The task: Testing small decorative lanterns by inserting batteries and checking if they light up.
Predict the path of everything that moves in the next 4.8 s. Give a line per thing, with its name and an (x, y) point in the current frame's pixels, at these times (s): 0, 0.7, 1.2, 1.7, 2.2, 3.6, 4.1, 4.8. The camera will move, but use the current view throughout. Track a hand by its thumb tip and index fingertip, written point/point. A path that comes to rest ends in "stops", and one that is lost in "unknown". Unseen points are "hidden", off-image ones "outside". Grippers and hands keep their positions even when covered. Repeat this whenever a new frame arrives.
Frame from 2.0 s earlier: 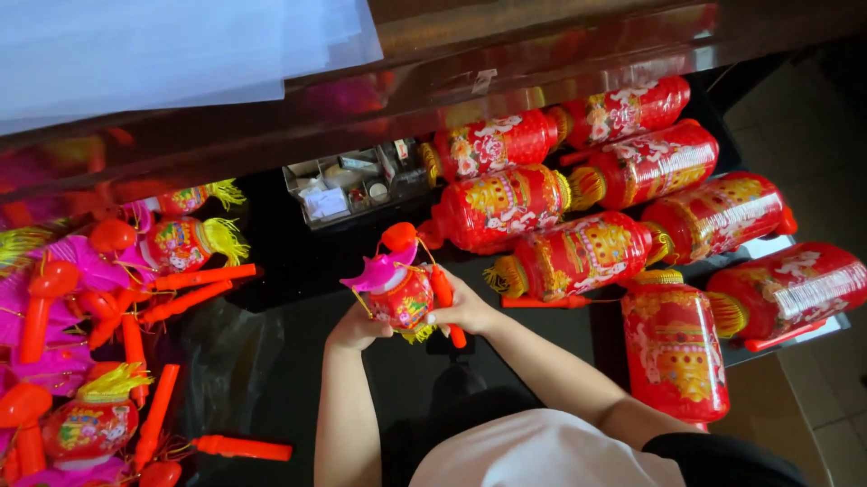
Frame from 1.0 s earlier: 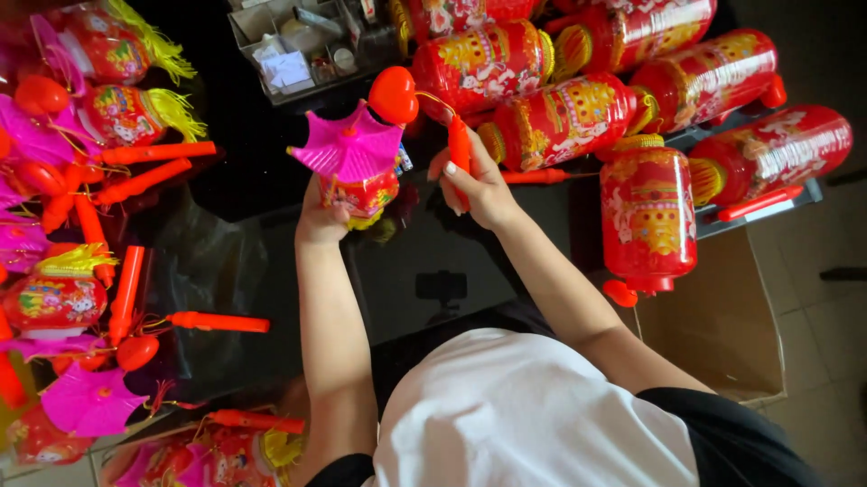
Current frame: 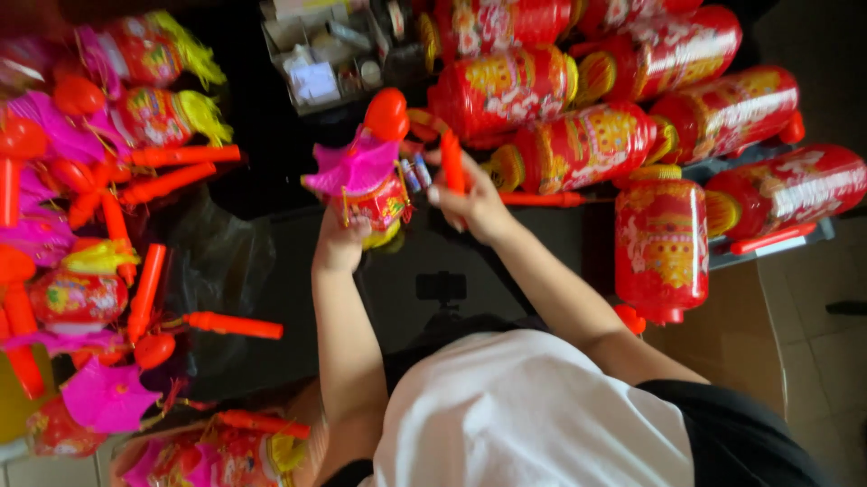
small red lantern with pink roof and yellow tassel: (366, 192) (342, 194) stops
red tubular lantern handle: (452, 169) (431, 191) (438, 187) (438, 193) (434, 189) (424, 181) stops
left hand: (382, 217)/(366, 182) (433, 251)/(418, 232) (416, 166)/(422, 152) (426, 177)/(434, 156) (423, 189)/(431, 166) (402, 179)/(400, 164) (394, 175)/(393, 161) (394, 168)/(394, 155)
right hand: (429, 194)/(430, 162) (440, 202)/(428, 199) (443, 187)/(432, 190) (442, 185)/(431, 197) (440, 189)/(442, 207) (447, 186)/(436, 193) (452, 185)/(448, 202) (446, 188)/(444, 167)

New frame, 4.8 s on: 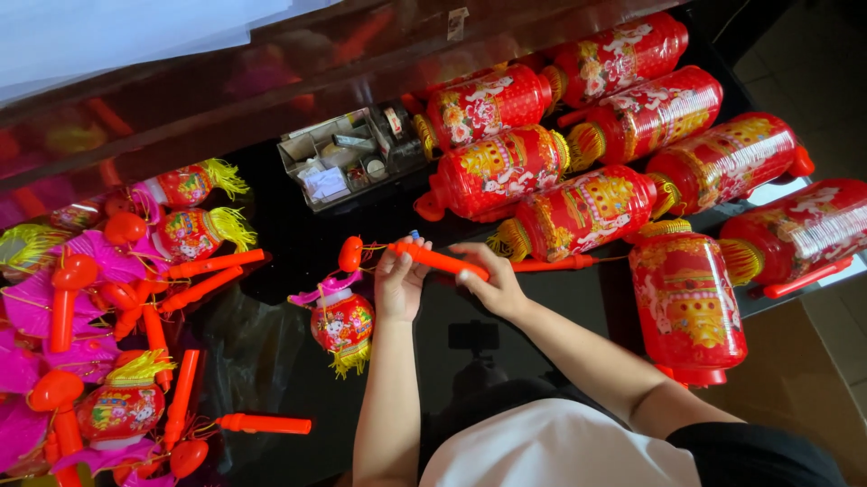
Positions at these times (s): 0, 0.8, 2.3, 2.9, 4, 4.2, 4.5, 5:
red tubular lantern handle: (440, 262) (430, 259) (396, 264) (397, 265) (407, 273) (411, 281) (402, 273) (399, 271)
blue and white battery: hidden hidden hidden (413, 239) (432, 236) (432, 244) hidden hidden
left hand: (408, 254)/(407, 241) (395, 246)/(399, 240) (379, 239)/(396, 246) (384, 240)/(396, 248) (404, 245)/(407, 256) (412, 252)/(413, 264) (394, 247)/(402, 257) (388, 244)/(397, 254)
right hand: (459, 271)/(454, 251) (456, 271)/(449, 260) (416, 252)/(413, 223) (418, 248)/(425, 234) (439, 234)/(432, 226) (441, 230)/(429, 225) (424, 259)/(413, 232) (431, 256)/(416, 239)

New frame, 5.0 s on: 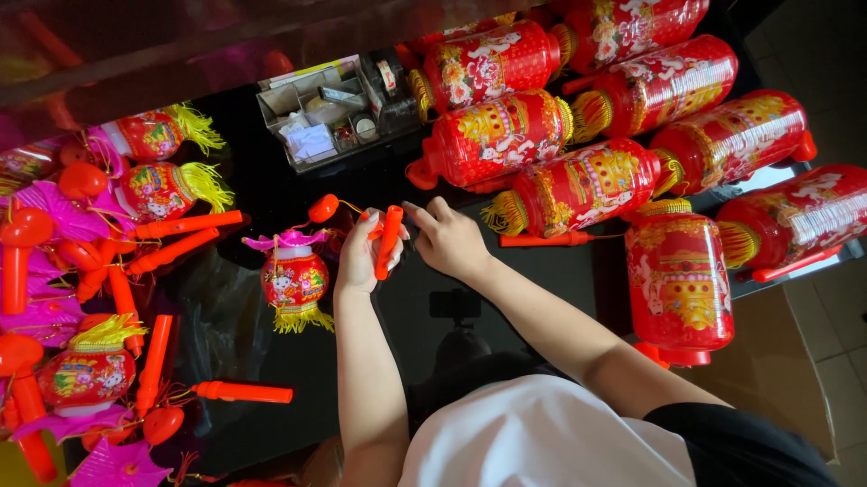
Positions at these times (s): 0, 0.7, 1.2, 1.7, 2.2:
blue and white battery: (424, 197) (436, 198) (438, 198) (429, 208) (439, 221)
left hand: (376, 214)/(386, 224) (386, 213)/(391, 227) (389, 216)/(389, 231) (393, 220)/(392, 232) (405, 229)/(403, 238)
right hand: (422, 228)/(406, 209) (432, 201)/(434, 188) (437, 201)/(434, 185) (431, 205)/(417, 195) (424, 220)/(421, 221)

